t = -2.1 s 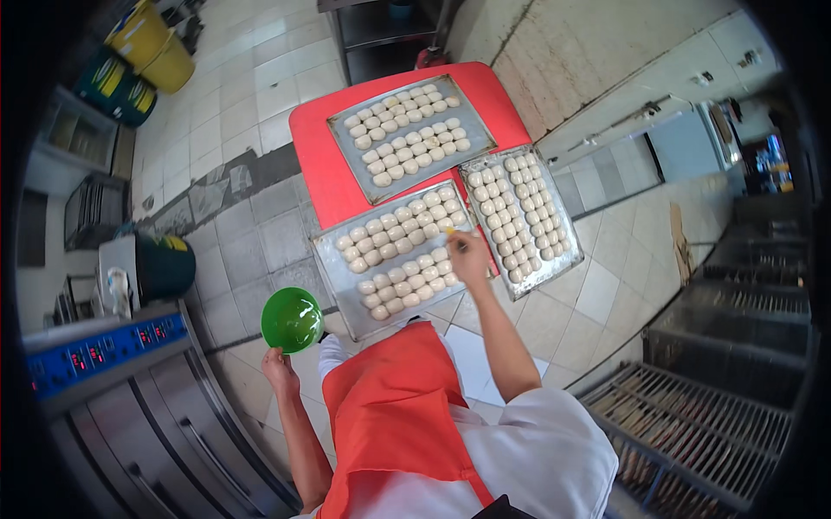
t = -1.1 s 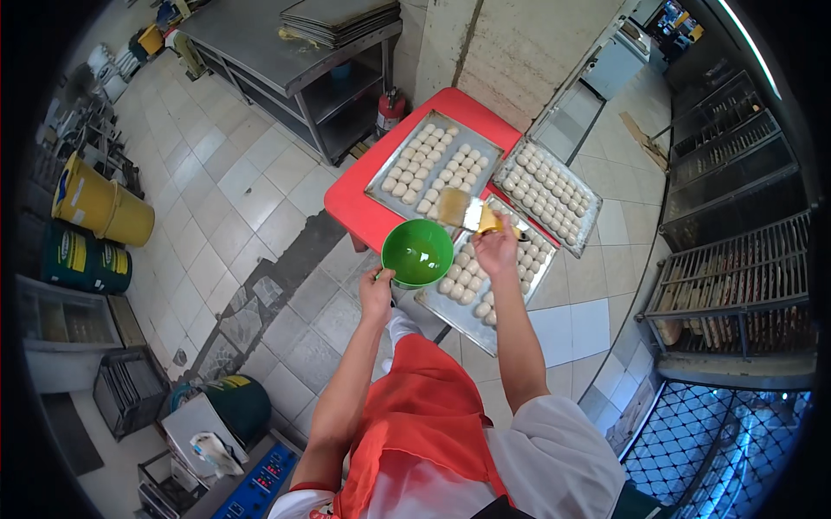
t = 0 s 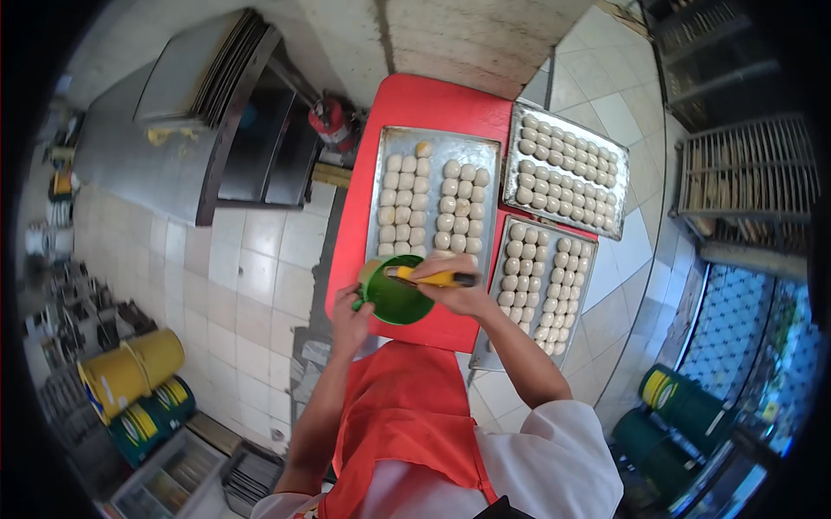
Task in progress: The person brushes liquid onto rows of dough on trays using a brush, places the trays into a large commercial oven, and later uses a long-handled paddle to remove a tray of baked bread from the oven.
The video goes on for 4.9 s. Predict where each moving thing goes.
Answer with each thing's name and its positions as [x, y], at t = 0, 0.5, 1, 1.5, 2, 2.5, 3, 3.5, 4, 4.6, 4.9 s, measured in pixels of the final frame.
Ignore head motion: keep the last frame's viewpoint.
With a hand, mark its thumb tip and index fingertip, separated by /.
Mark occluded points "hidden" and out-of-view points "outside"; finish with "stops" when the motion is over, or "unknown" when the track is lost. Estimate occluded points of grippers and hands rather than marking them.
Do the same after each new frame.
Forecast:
green plastic cup with handle: [397, 289] [401, 290] [355, 301] [398, 297] [359, 300] [356, 302] [392, 309] [357, 312] [357, 310] [357, 308] [338, 310]
yellow-handled pastry brush: [426, 276] [478, 227] [471, 229] [405, 314] [460, 255] [472, 298] [384, 292] [401, 133] [377, 298] [435, 192] [414, 166]
left hand: [367, 306]/[364, 295] [369, 308]/[369, 296] [327, 322]/[327, 308] [367, 316]/[369, 304] [332, 321]/[330, 306] [327, 324]/[325, 311] [362, 323]/[360, 314] [334, 337]/[335, 329] [338, 334]/[335, 326] [334, 335]/[332, 327] [321, 337]/[322, 329]
right hand: [424, 289]/[417, 277] [482, 224]/[477, 212] [477, 241]/[470, 225] [411, 321]/[397, 316] [458, 265]/[454, 258] [477, 315]/[468, 304] [397, 311]/[385, 301] [402, 143]/[400, 137] [383, 306]/[372, 302] [437, 186]/[435, 181] [427, 179]/[414, 172]

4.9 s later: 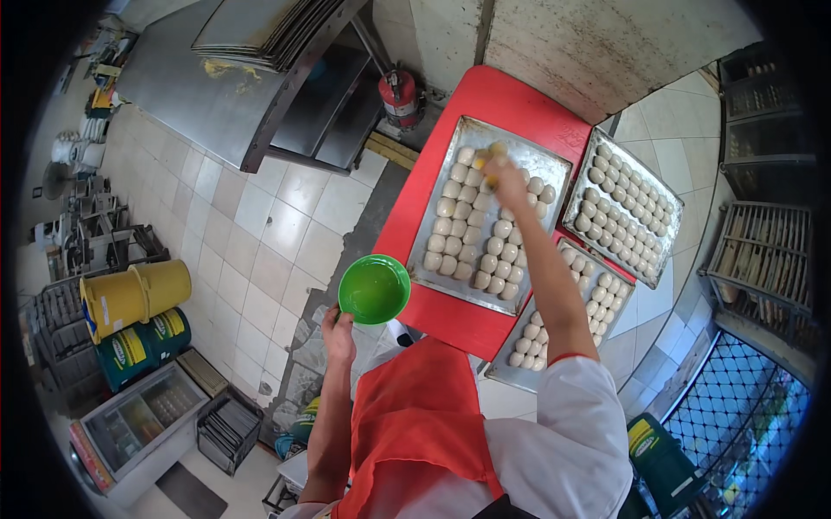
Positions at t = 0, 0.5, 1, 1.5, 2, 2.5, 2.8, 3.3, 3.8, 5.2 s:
green plastic cup with handle: [374, 289] [407, 292] [389, 283] [375, 285] [395, 273] [395, 277] [372, 273] [419, 250] [473, 271] [395, 305]
yellow-handled pastry brush: [487, 163] [416, 301] [474, 251] [505, 132] [407, 287] [494, 138] [436, 274] [489, 275] [561, 253] [483, 312]
left hand: [350, 314]/[353, 305] [381, 309]/[381, 299] [359, 306]/[358, 294] [351, 306]/[351, 296] [364, 289]/[364, 276] [362, 294]/[364, 279] [345, 290]/[348, 277] [384, 262]/[387, 246] [438, 271]/[443, 257] [362, 327]/[364, 313]
right hand: [496, 180]/[485, 170] [427, 308]/[418, 303] [477, 254]/[474, 245] [507, 137]/[506, 126] [417, 298]/[405, 289] [490, 146]/[489, 140] [451, 290]/[444, 283] [492, 287]/[488, 281] [565, 259]/[565, 248] [483, 319]/[480, 316]

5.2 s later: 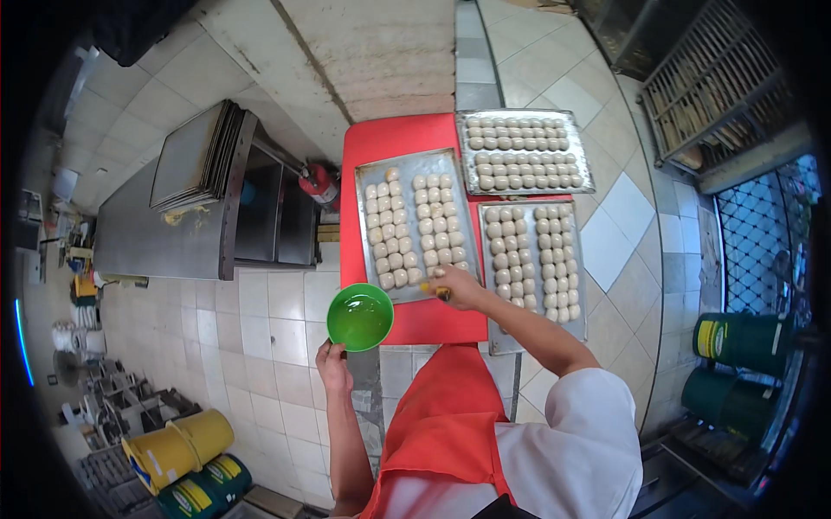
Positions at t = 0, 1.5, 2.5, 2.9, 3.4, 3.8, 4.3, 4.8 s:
green plastic cup with handle: [360, 318] [537, 279] [607, 441] [633, 463] [615, 465] [525, 486] [380, 498] [243, 452]
yellow-handled pastry brush: [434, 289] [542, 158] [628, 449] [640, 459] [623, 459] [534, 484] [391, 501] [248, 456]
left hand: [342, 345]/[340, 335] [530, 308]/[522, 297] [614, 453]/[616, 452] [646, 459]/[647, 459] [630, 460]/[630, 460] [533, 498]/[530, 494] [397, 513]/[396, 509] [251, 465]/[251, 463]
right hand: [437, 294]/[433, 294] [542, 154]/[544, 155] [641, 439]/[629, 454] [654, 460]/[643, 471] [636, 474]/[629, 482] [501, 508]/[489, 512] [344, 446]/[335, 439] [312, 379]/[317, 377]

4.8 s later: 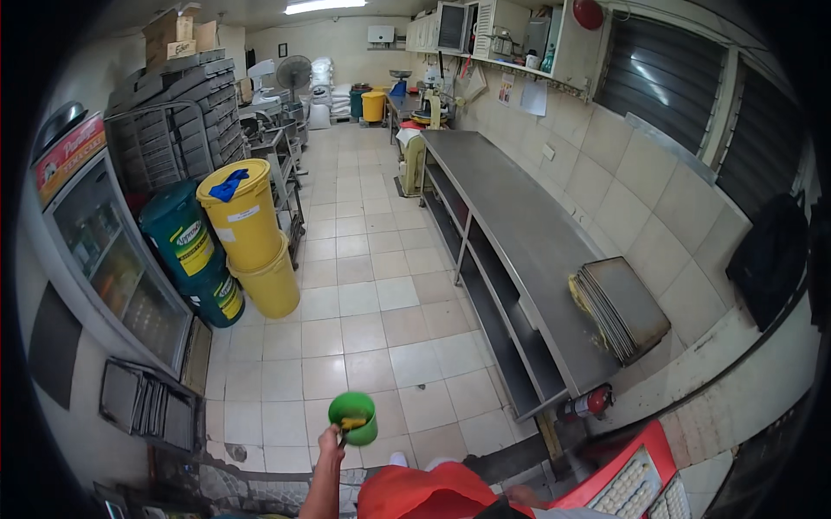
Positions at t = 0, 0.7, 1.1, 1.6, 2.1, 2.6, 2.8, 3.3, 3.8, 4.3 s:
green plastic cup with handle: [353, 418] [354, 278] [361, 238] [404, 183] [427, 173] hidden hidden hidden hidden hidden
yellow-handled pastry brush: [349, 424] [351, 283] [359, 242] [402, 185] [424, 174] hidden hidden hidden hidden hidden
left hand: [337, 429]/[338, 427] [346, 284]/[346, 283] [350, 244]/[350, 244] [397, 185]/[396, 186] [420, 171]/[420, 173] [431, 172]/[432, 175] [436, 176]/[437, 180] [452, 186]/[452, 189] [440, 209]/[439, 210] [439, 257]/[439, 258]
right hand: [502, 495]/[501, 496] [461, 313]/[461, 318] [444, 235]/[444, 237] [469, 244]/[468, 246] [478, 194]/[478, 196] [437, 199]/[436, 203] [414, 184]/[412, 188] [403, 185]/[401, 190] [352, 200]/[351, 203] [355, 240]/[356, 244]

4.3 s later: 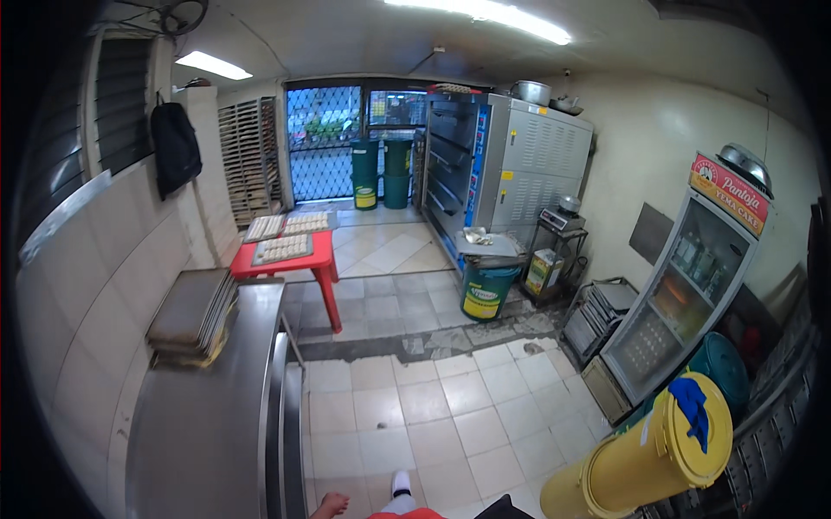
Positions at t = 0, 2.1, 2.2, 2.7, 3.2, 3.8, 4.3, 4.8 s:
stainless steel oven door with bar handle: [451, 119] [451, 119] [451, 119] [451, 119] [451, 119] [451, 119] [459, 132] [468, 144]
left hand: [352, 495]/[351, 498] [378, 242]/[379, 244] [380, 243]/[380, 245] [376, 223]/[376, 223] [386, 184]/[386, 185] [439, 124]/[442, 127] unknown
right hand: [489, 499]/[486, 501] [442, 244]/[440, 247] [442, 241]/[441, 243] [419, 178]/[418, 180] [426, 190]/[425, 192] [424, 215]/[423, 216] [360, 209]/[359, 209] [345, 212]/[345, 214]

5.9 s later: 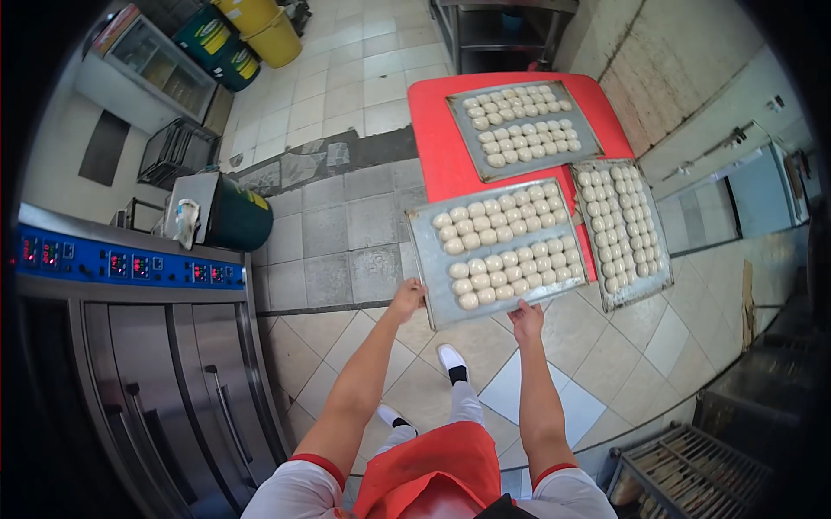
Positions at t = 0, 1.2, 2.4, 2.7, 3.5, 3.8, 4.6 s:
worn metal baking tray of dough balls: [621, 230] [621, 230] [621, 230] [621, 230] [610, 263] [631, 279] [492, 198]
left hand: [425, 289]/[423, 288] outside outside [301, 504]/[302, 504] [489, 382]/[488, 381] [571, 301]/[581, 298] [558, 344]/[562, 306]

